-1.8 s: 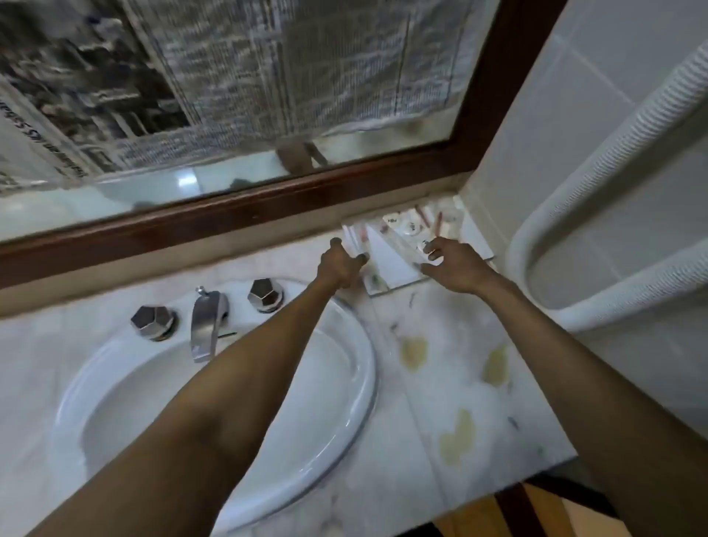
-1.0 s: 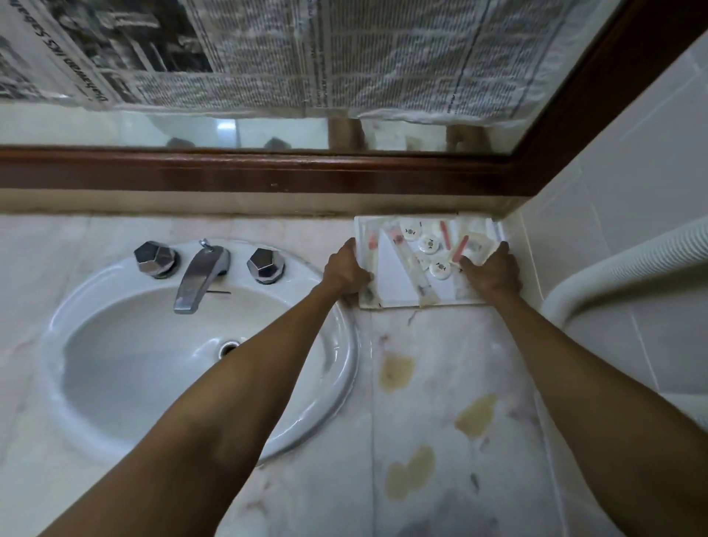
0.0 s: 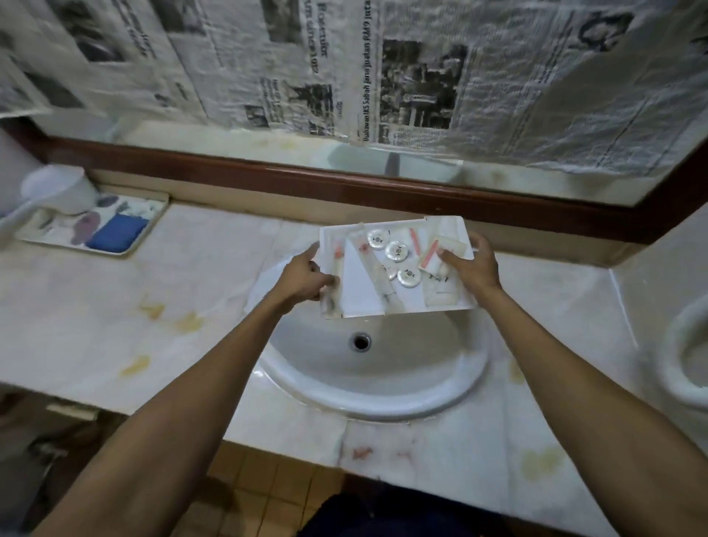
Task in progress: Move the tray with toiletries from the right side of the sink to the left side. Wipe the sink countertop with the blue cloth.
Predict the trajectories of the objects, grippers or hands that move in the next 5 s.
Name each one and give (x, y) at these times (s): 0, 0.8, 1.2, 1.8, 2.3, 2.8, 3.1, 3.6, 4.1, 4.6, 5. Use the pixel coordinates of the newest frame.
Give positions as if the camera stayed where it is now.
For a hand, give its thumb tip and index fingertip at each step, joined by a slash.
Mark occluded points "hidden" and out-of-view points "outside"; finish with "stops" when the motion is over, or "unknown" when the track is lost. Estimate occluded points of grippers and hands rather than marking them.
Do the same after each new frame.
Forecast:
white tray with toiletries: (396, 267) (73, 298) (9, 300) outside outside outside outside outside stops
folded blue cloth: (116, 234) (116, 234) (116, 234) (116, 234) (116, 234) (116, 234) (116, 234) (116, 234) (124, 229) (146, 193) (185, 228)
left hand: (333, 280)/(321, 242) outside outside outside outside outside outside (16, 254)/(26, 247) (117, 225)/(114, 215) (139, 183)/(142, 172) (194, 231)/(200, 217)
right hand: (439, 250)/(464, 237) (108, 258)/(140, 237) (49, 259)/(76, 247) (17, 283)/(47, 266) (19, 306)/(46, 258) (39, 288)/(48, 252) (40, 283)/(49, 251) (102, 236)/(111, 226) (186, 238)/(205, 225) (200, 233)/(219, 224) (238, 240)/(257, 231)

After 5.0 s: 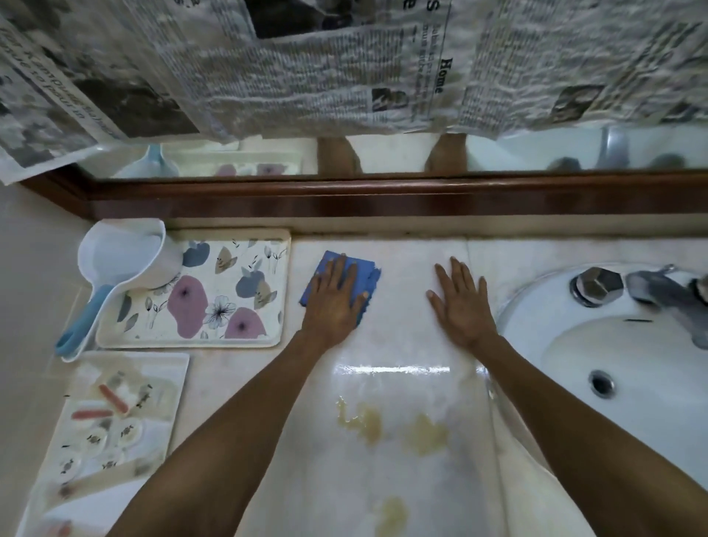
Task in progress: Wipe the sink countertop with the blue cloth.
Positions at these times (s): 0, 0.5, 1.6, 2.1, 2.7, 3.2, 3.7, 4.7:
folded blue cloth: (342, 286) (341, 265) (386, 281) (427, 345) (346, 402) (341, 423) (286, 462) (221, 468)
left hand: (363, 290)/(352, 262) (366, 270)/(355, 243) (403, 300)/(409, 271) (445, 371)/(457, 344) (362, 420)/(375, 392) (364, 449)/(372, 413) (310, 494)/(319, 453) (245, 458)/(229, 424)
right hand: (434, 291)/(441, 267) (443, 290)/(447, 270) (513, 295)/(510, 290) (515, 304)/(511, 298) (451, 367)/(462, 345) (423, 377)/(432, 353) (369, 391)/(377, 364) (294, 432)/(301, 394)

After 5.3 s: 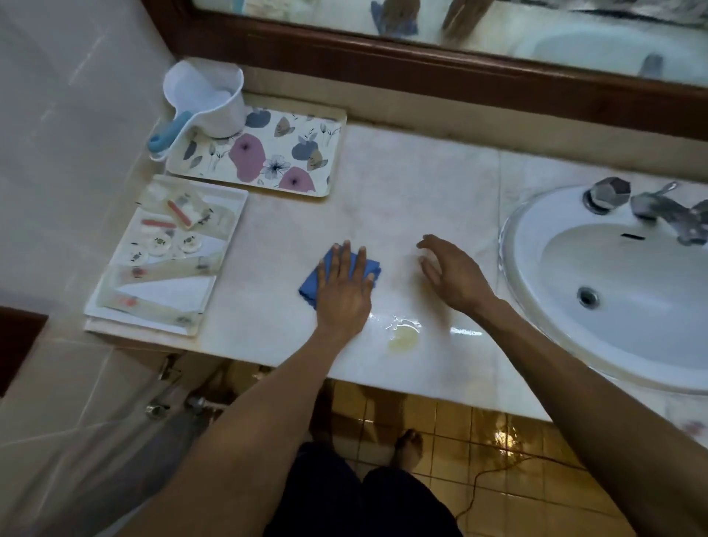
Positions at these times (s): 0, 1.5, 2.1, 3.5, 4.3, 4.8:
folded blue cloth: (341, 278) (382, 282) (406, 268) (478, 284) (530, 372) (630, 417)
left hand: (366, 277)/(357, 253) (405, 268)/(396, 251) (433, 263)/(416, 237) (506, 294)/(484, 260) (557, 386)/(545, 344) (671, 424)/(625, 384)
right hand: (424, 260)/(421, 246) (539, 278)/(542, 272) (539, 276)/(541, 274) (550, 282)/(538, 282) (638, 356)/(620, 353) outside/(698, 372)

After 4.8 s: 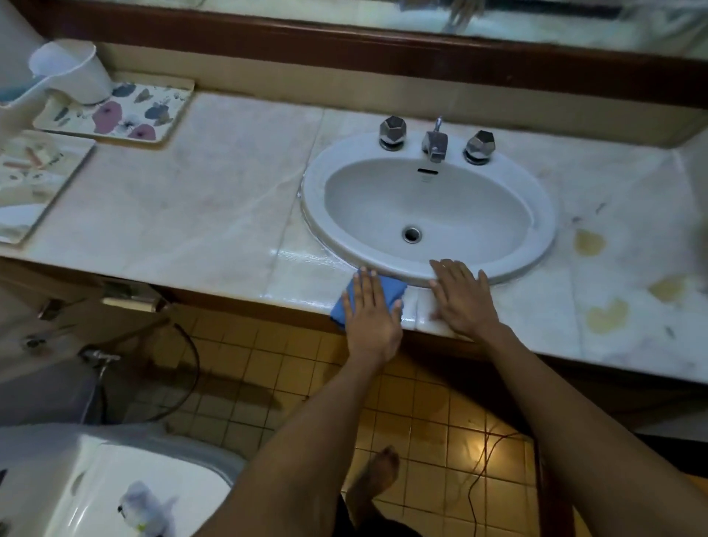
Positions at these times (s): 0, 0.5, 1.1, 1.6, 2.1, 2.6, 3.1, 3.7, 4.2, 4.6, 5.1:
folded blue cloth: (368, 300) (322, 288) (476, 323) (569, 296) (588, 296) (615, 296) (635, 284) (663, 284) (707, 316) (681, 337) (578, 252)
left hand: (396, 301)/(370, 274) (346, 285)/(325, 262) (504, 330)/(483, 296) (600, 295)/(581, 272) (619, 311)/(606, 280) (642, 314)/(634, 284) (668, 295)/(656, 277) (686, 304)/(690, 279) outside (705, 366)/outside (599, 254)/(587, 234)
right hand: (437, 282)/(436, 264) (436, 284)/(435, 265) (577, 329)/(579, 313) (694, 355)/(707, 341) (705, 351)/outside outside outside outside outside outside (671, 305)/(680, 293)

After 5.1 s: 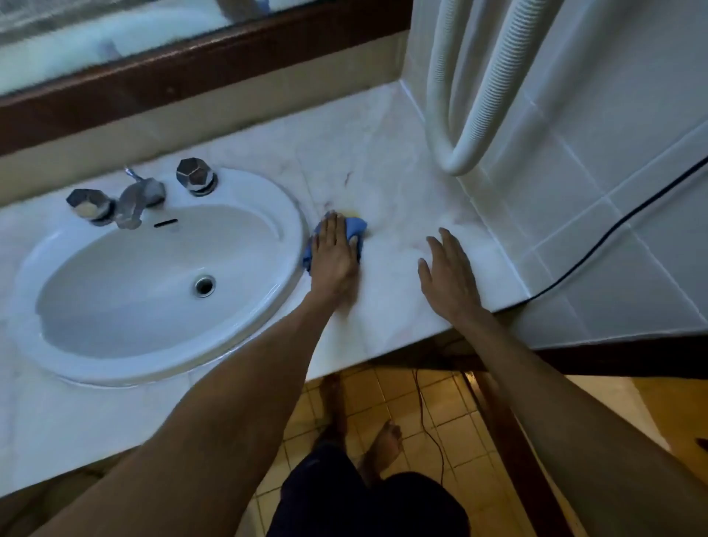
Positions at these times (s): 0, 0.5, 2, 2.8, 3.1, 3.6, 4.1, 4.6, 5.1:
folded blue cloth: (335, 242) (344, 216) (290, 130) (356, 110) (363, 108) (385, 99) (369, 101) (322, 135) (347, 244)
left hand: (350, 238)/(338, 219) (364, 222)/(358, 196) (310, 126)/(296, 110) (376, 111)/(369, 92) (380, 113)/(381, 93) (398, 104)/(401, 84) (385, 104)/(383, 85) (341, 136)/(330, 118) (368, 252)/(355, 224)
right hand: (425, 260)/(433, 240) (424, 240)/(434, 225) (388, 158)/(401, 144) (386, 159)/(400, 143) (388, 158)/(400, 143) (388, 159)/(401, 145) (389, 159)/(400, 146) (388, 164)/(399, 150) (401, 223)/(411, 204)

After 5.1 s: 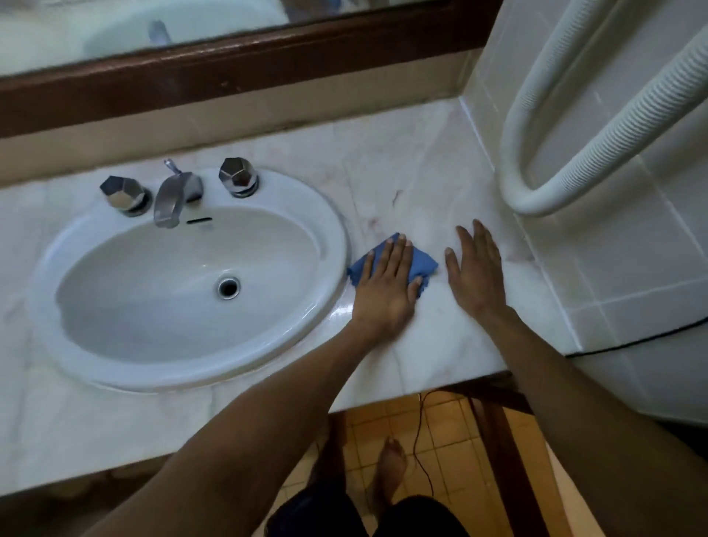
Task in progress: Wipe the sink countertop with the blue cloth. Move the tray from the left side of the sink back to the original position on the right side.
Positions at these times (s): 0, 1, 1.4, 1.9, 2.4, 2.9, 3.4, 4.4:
folded blue cloth: (392, 267) (145, 444) outside outside outside outside outside outside
left hand: (414, 278)/(402, 246) (173, 450)/(163, 406) (1, 446)/outside (10, 419)/(5, 383) outside outside outside outside
right hand: (451, 251)/(463, 232) (169, 362)/(180, 342) (92, 375)/(125, 359) (35, 356)/(67, 353) outside outside outside outside

